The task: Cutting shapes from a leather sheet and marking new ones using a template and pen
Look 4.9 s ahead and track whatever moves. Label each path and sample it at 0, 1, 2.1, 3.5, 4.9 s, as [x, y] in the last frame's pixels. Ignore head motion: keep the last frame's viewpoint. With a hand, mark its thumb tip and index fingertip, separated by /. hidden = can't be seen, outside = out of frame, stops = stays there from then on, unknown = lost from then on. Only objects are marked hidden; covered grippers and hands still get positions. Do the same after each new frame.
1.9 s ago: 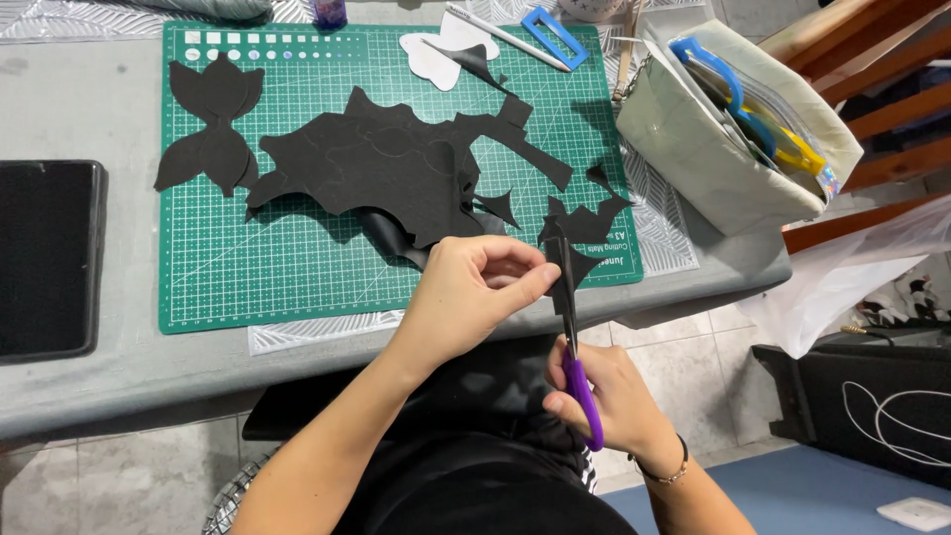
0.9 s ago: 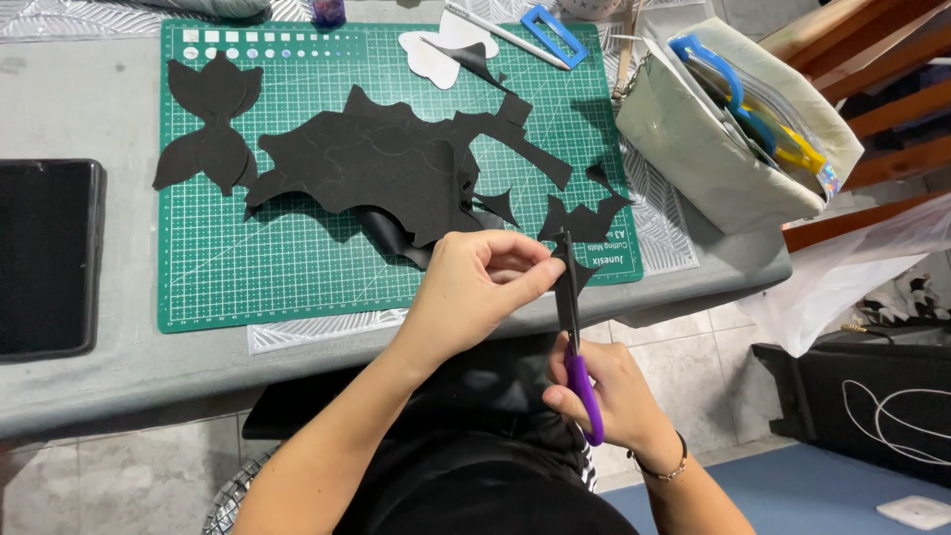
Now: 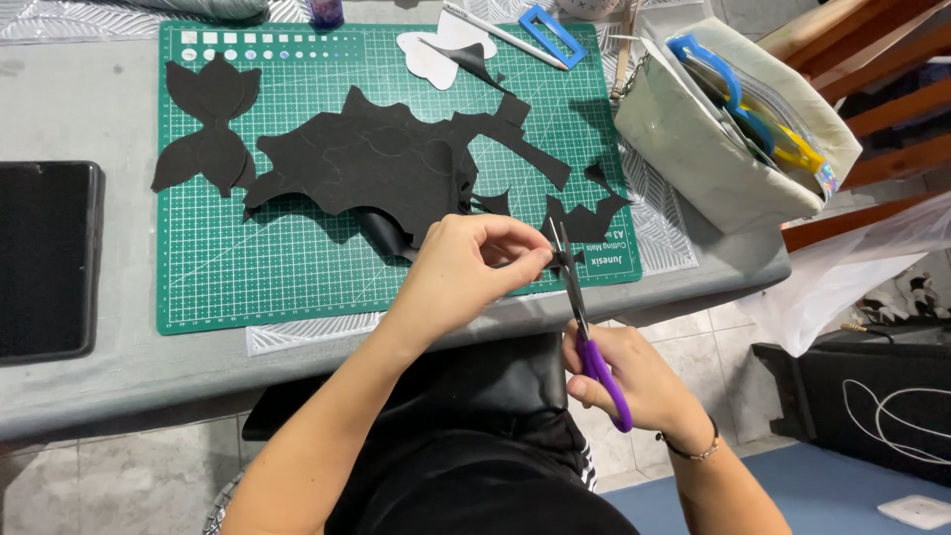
purple-handled scissors: [585, 339] [583, 336] [694, 260] [710, 262] [710, 262]
small black leather strip: [560, 260] [561, 262] [177, 125] [202, 147] [202, 147]
curved black leather scrap: [471, 58] [471, 58] [471, 58] [471, 58] [509, 131]
bunch of black leather scraps: [496, 204] [496, 204] [496, 204] [509, 255] [489, 234]
left hand: [544, 261]/[550, 254] [552, 260]/[556, 246] [187, 110]/[191, 114] [511, 300]/[516, 299] [475, 206]/[470, 187]
right hand: [558, 387]/[578, 376] [556, 378]/[568, 379] [702, 293]/[698, 251] [588, 243]/[584, 218] [529, 190]/[508, 173]

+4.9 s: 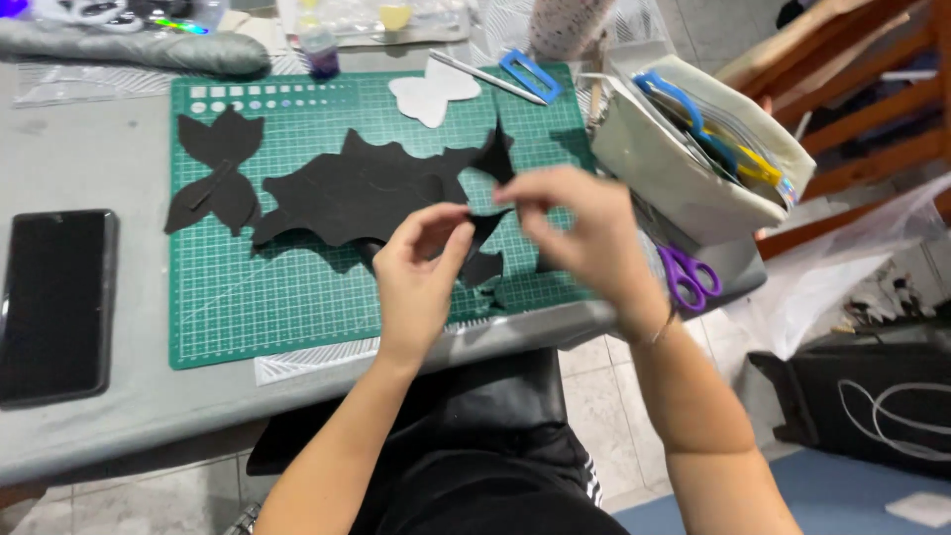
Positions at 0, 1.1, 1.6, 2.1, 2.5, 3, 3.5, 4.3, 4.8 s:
blue rectangular template: [529, 76] [529, 76] [529, 76] [529, 76] [529, 76] [528, 72] [539, 77] [609, 244] [556, 284]
jagged black leather piece: [559, 255] [559, 255] [559, 255] [559, 255] [559, 255] [559, 255] [559, 255] [535, 274] [549, 281]
curved black leather scrap: [495, 158] [885, 255] [777, 294] hidden hidden hidden hidden hidden hidden
bunch of black leather scraps: [481, 250] [875, 259] [782, 297] hidden hidden hidden hidden hidden hidden
left hand: [468, 226]/[462, 209] [546, 340]/[554, 333] [509, 347]/[518, 336] [568, 309]/[572, 264] [544, 336]/[540, 286] [516, 345]/[509, 296] [492, 313]/[490, 282] [502, 292]/[507, 279] [514, 276]/[522, 263]
right hand: [516, 209]/[496, 195] [863, 261]/[870, 252] [754, 315]/[768, 299] [813, 325]/[810, 325] [626, 198]/[612, 175] [544, 93]/[548, 76] [542, 103]/[563, 92] [632, 261]/[638, 227] [585, 291]/[581, 254]

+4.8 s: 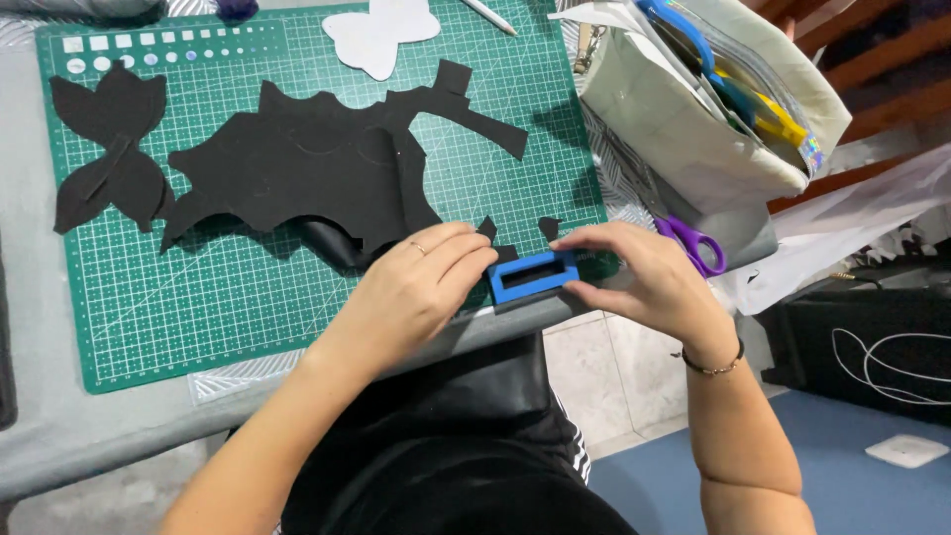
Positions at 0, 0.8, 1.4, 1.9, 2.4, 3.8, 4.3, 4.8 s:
white pen: [487, 13] [487, 13] [487, 13] [487, 13] [479, 4] [617, 272] [621, 264] [663, 269]
left hand: [481, 270]/[491, 253] [503, 300]/[501, 260] [502, 300]/[499, 265] [518, 289]/[499, 263] stops
right hand: [566, 282]/[561, 240] [558, 283]/[561, 226] [559, 284]/[561, 236] [544, 156]/[537, 128] [509, 24]/[497, 10] [555, 263]/[572, 267] [562, 258]/[577, 262] [577, 251]/[597, 257]

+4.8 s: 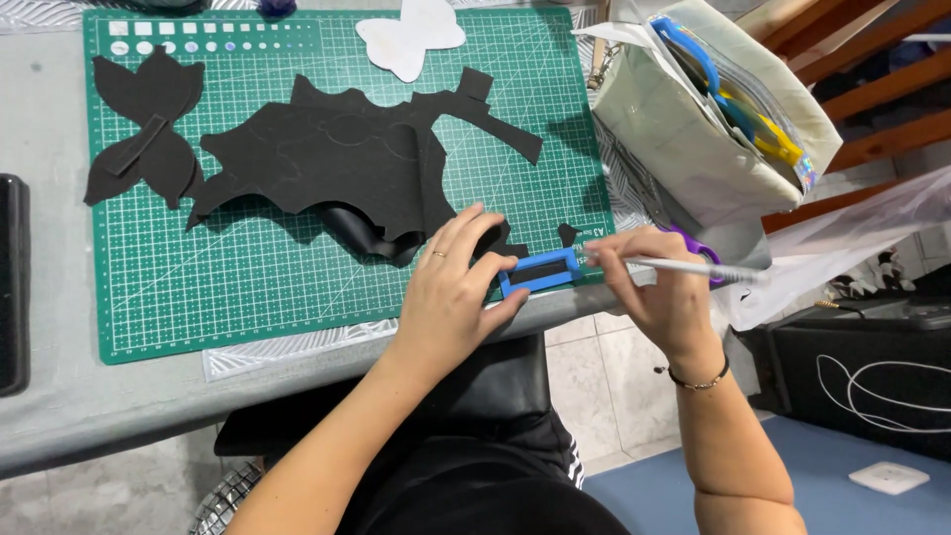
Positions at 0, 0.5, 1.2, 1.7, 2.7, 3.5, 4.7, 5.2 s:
blue rectangular template: [538, 273] [540, 272] [539, 271] [539, 270] [536, 274] [536, 274] [596, 262] [518, 261]
white pen: [672, 265] [607, 273] [604, 274] [675, 260] [589, 251] [586, 257] [675, 292] [607, 255]
left hand: [526, 290]/[512, 262] [525, 290]/[513, 260] [525, 288]/[516, 255] [532, 286]/[519, 257] [525, 288]/[518, 259] [524, 290]/[517, 260] [498, 315]/[500, 271] [495, 288]/[486, 235]
right hand: [588, 248]/[607, 255] [568, 277]/[567, 244] [565, 277]/[564, 248] [629, 242]/[614, 236] [533, 263]/[560, 261] [530, 269]/[554, 270] [612, 285]/[632, 253] [548, 270]/[547, 237]

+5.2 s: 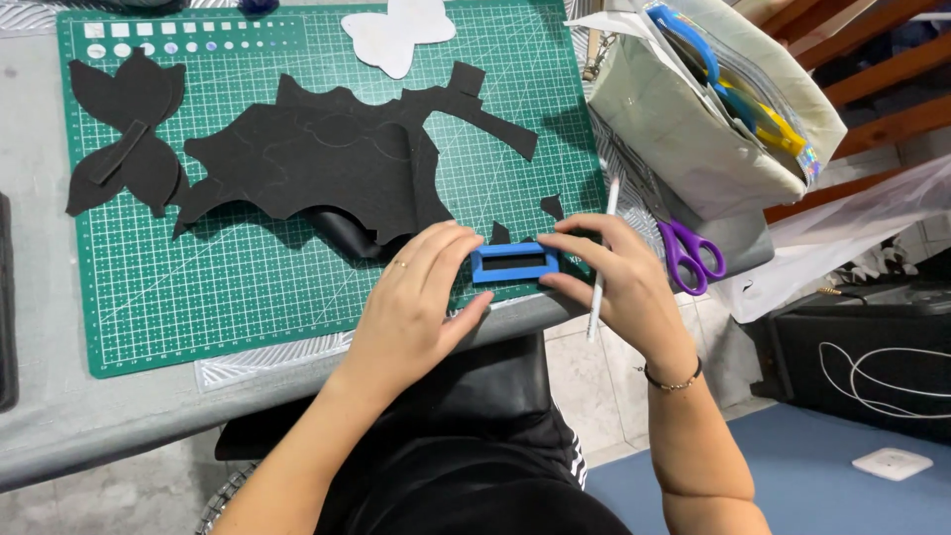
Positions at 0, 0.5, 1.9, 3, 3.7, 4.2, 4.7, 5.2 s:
white pen: [603, 259] [600, 250] [604, 245] [601, 249] [629, 250] [585, 260] [614, 250] [629, 223]
right hand: [545, 271]/[543, 237] [542, 269]/[540, 232] [549, 263]/[543, 228] [543, 268]/[540, 235] [570, 243]/[605, 244] [525, 257]/[554, 255] [560, 240]/[582, 246] [580, 223]/[602, 228]

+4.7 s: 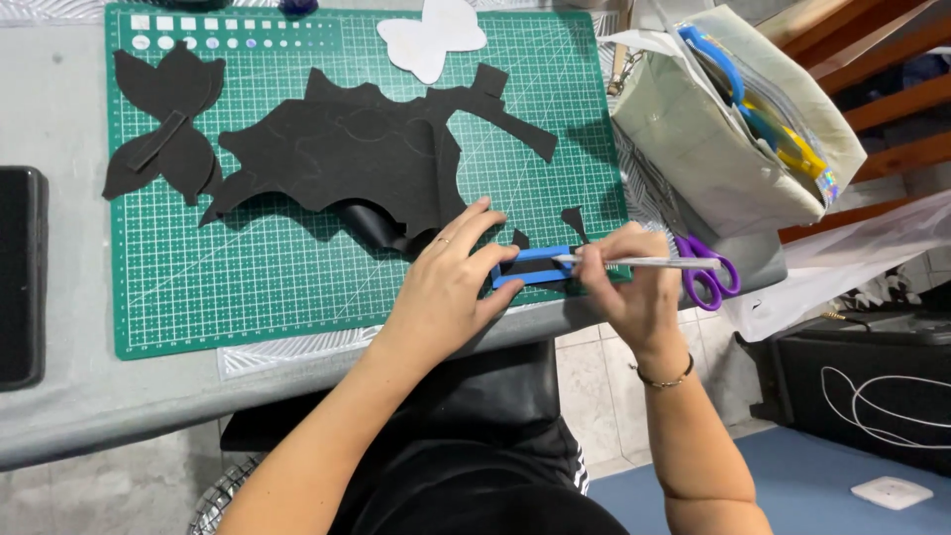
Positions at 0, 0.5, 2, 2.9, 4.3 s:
purple-handled scissors: [697, 256] [697, 256] [697, 256] [700, 257] [580, 386]
blue rectangular template: [532, 266] [531, 267] [531, 275] [544, 76] [535, 86]
white pen: [637, 262] [653, 236] [582, 238] [580, 108] [580, 108]
left hand: [521, 282]/[514, 252] [521, 283]/[513, 252] [518, 283]/[513, 252] [526, 87]/[499, 72] [558, 282]/[550, 284]
right hand: [583, 249]/[605, 256] [604, 233]/[625, 240] [531, 255]/[549, 246] [714, 262]/[707, 248] [564, 438]/[558, 404]

